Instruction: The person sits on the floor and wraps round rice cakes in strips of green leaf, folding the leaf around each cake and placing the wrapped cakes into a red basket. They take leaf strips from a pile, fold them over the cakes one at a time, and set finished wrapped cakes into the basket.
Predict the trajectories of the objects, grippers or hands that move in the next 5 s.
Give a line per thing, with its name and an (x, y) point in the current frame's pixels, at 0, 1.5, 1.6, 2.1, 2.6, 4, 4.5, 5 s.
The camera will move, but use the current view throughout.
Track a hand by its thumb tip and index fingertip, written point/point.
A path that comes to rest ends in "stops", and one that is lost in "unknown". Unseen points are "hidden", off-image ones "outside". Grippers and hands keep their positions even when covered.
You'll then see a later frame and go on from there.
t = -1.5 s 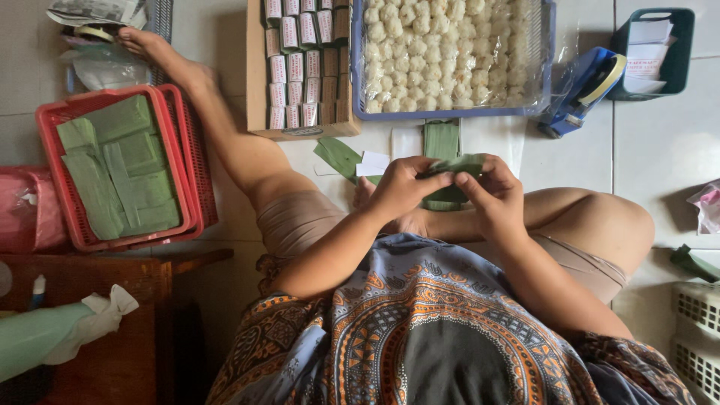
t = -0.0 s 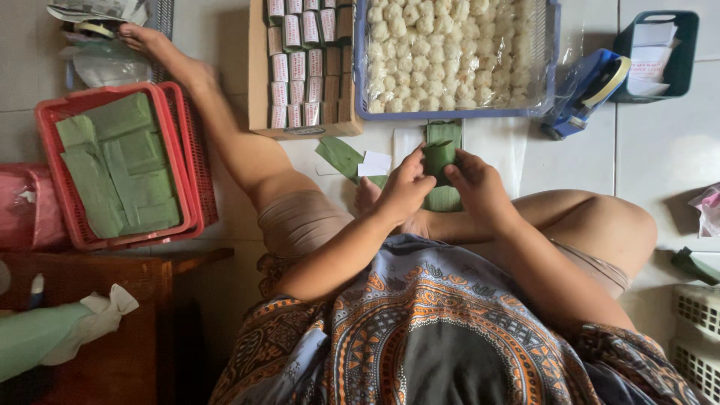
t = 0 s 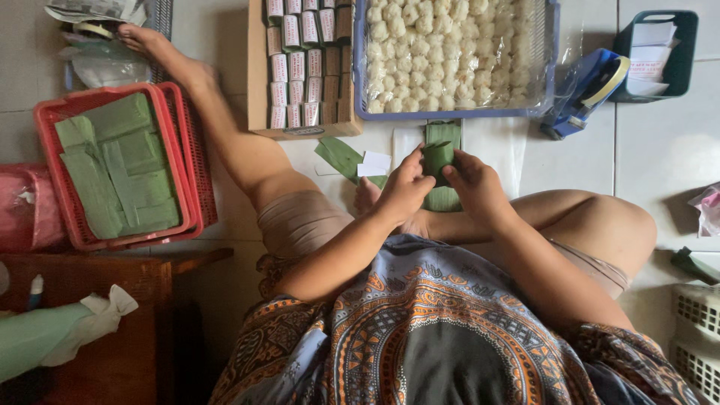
green leaf-wrapped cake packet: (439, 161) (451, 153) (448, 156) (445, 161) (442, 162) (380, 148) (395, 146) (407, 149)
white paper label with red print: (375, 164) (375, 164) (375, 164) (375, 164) (375, 164) hidden (434, 135) (433, 141)
left hand: (433, 180)/(428, 144) (449, 165)/(443, 144) (446, 164)/(434, 143) (436, 166)/(434, 142) (441, 169)/(444, 154) (378, 150)/(372, 128) (394, 147)/(385, 120) (406, 154)/(391, 121)
right hand: (448, 169)/(452, 153) (460, 162)/(457, 154) (459, 164)/(455, 154) (469, 161)/(456, 155) (454, 168)/(452, 158) (378, 165)/(386, 159) (457, 139)/(455, 141) (446, 145)/(445, 149)

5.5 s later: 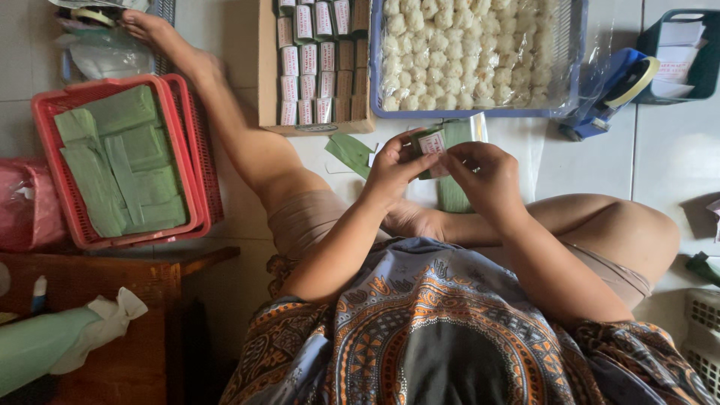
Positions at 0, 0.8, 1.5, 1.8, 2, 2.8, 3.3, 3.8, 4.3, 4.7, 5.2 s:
green leaf-wrapped cake packet: (430, 153) (430, 150) (439, 169) (443, 167) (445, 169) (440, 167) (439, 168) (445, 168) (424, 164) (423, 160) (429, 156)
white paper label with red print: (433, 147) (432, 146) (447, 175) (448, 175) (449, 178) hidden hidden hidden hidden hidden hidden
left hand: (429, 157)/(425, 132) (433, 154)/(428, 131) (437, 169)/(432, 152) (442, 167)/(434, 152) (444, 167)/(436, 139) (433, 160)/(436, 154) (443, 186)/(437, 157) (445, 178)/(440, 157) (422, 171)/(416, 150) (421, 168)/(415, 149) (427, 164)/(420, 143)
right hand: (448, 160)/(451, 158) (446, 162)/(452, 156) (479, 152)/(486, 119) (462, 165)/(459, 143) (458, 168)/(455, 156) (449, 193)/(440, 176) (456, 182)/(458, 154) (471, 165)/(485, 132) (589, 115)/(591, 118) (595, 112)/(592, 115) (545, 134)/(549, 139)

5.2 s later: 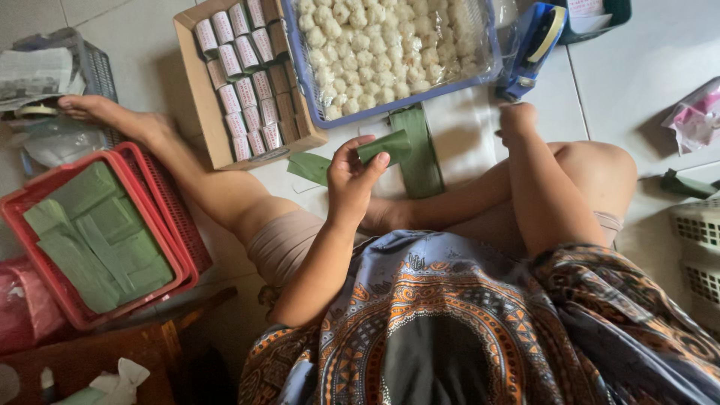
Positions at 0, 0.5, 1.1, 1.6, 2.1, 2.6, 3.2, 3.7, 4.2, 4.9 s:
green leaf-wrapped cake packet: (384, 150) (396, 149) (392, 153) (386, 154) (396, 170) (407, 161) (399, 176) (298, 93) (215, 63) (213, 68)
white paper label with red print: hidden hidden hidden hidden hidden hidden (402, 176) hidden hidden (213, 67)
left hand: (383, 158)/(372, 140) (403, 154)/(390, 139) (401, 162)/(387, 149) (398, 168)/(392, 157) (402, 170)/(392, 145) (406, 171)/(397, 148) (415, 194)/(409, 138) (322, 109)/(296, 88) (233, 64)/(216, 62) (241, 70)/(219, 63)
right hand: (498, 95)/(504, 99) (413, 144)/(420, 95) (431, 157)/(439, 107) (411, 156)/(423, 118) (419, 183)/(407, 135) (427, 168)/(419, 143) (426, 191)/(417, 147) (422, 176)/(412, 128) (421, 177)/(412, 146) (463, 139)/(490, 131)

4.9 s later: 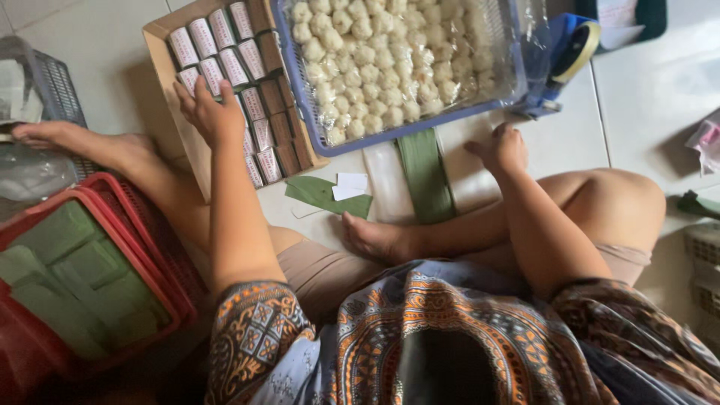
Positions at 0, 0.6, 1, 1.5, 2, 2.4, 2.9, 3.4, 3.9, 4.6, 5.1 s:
small clear plastic sheet: hidden hidden hidden (463, 128) outside outside outside (423, 148) (406, 163) (411, 165) (416, 166)
round white rice cake: hidden hidden hidden hidden hidden hidden outside (427, 152) (413, 181) (410, 163) (410, 167)
left hand: (226, 78)/(200, 70) (351, 161)/(341, 149) (405, 172)/(394, 156) (414, 144)/(407, 148) (425, 171)/(396, 130) (425, 181)/(399, 139) (420, 182)/(395, 136) (389, 147)/(386, 146) (375, 157)/(396, 131) (391, 166)/(412, 144) (396, 187)/(418, 143)
right hand: (468, 146)/(497, 136) (474, 130)/(487, 126) (465, 132)/(464, 130) (455, 127)/(439, 131) outside outside outside (445, 156)/(417, 125) (416, 200)/(421, 164) (433, 180)/(445, 148) (458, 212)/(444, 214)

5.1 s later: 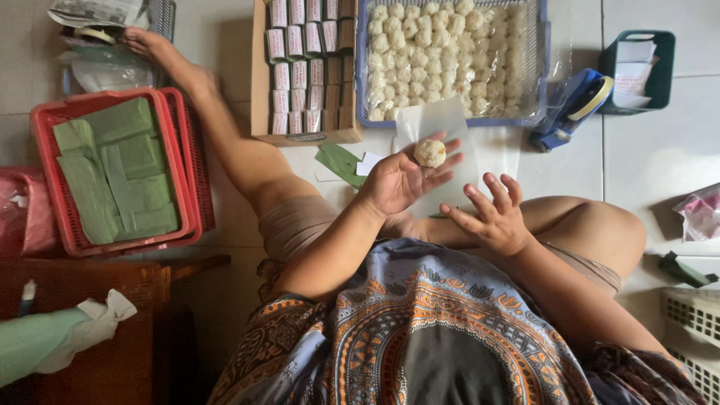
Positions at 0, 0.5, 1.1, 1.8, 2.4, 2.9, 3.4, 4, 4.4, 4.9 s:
small clear plastic sheet: (435, 152) (431, 149) (443, 172) (440, 176) (432, 181) (471, 165) (470, 165) (462, 164) stops
round white rice cake: (430, 152) (428, 152) (449, 186) (450, 182) (436, 185) (468, 166) (467, 164) (460, 160) stops
left hand: (414, 165)/(443, 135) (409, 172)/(438, 131) (436, 187)/(459, 177) (442, 178)/(449, 171) (419, 175)/(431, 171) (442, 175)/(404, 160) (422, 170)/(410, 169) (449, 157)/(444, 157) (419, 152)/(429, 158) (416, 148)/(416, 150)
right hand: (459, 214)/(447, 208) (464, 215)/(454, 202) (466, 162)/(470, 156) (462, 162)/(458, 156) (446, 204)/(444, 185) (473, 169)/(473, 168) (471, 165)/(471, 165) stops

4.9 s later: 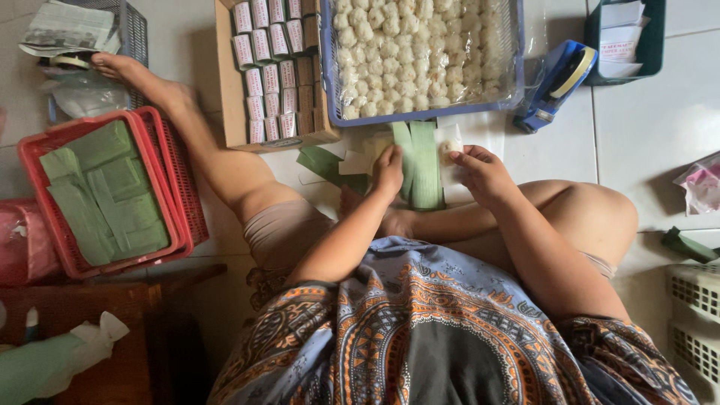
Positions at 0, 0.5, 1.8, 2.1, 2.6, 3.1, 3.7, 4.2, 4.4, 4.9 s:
small clear plastic sheet: (450, 151) (429, 152) (425, 163) (437, 162) hidden hidden hidden hidden hidden hidden
round white rice cake: (448, 150) (430, 147) hidden hidden hidden hidden hidden hidden hidden hidden
green leaf strip: (416, 163) (423, 158) (416, 187) (426, 176) (428, 175) (429, 180) (405, 180) (400, 173) (415, 165) (424, 164)
left hand: (402, 139)/(403, 141) (412, 161)/(420, 139) (421, 170)/(430, 158) (434, 178)/(442, 165) (437, 186)/(444, 163) (435, 178)/(435, 176) (422, 173)/(429, 160) (395, 169)/(409, 141) (416, 180)/(420, 145) (411, 173)/(412, 151)
right hand: (457, 154)/(454, 152) (438, 156)/(432, 149) (436, 204)/(407, 191) (434, 192)/(456, 184) (454, 179)/(469, 162) (449, 181)/(453, 181) (442, 175)/(430, 163) (429, 187)/(424, 162) (433, 181)/(436, 148) (438, 162)/(435, 153)

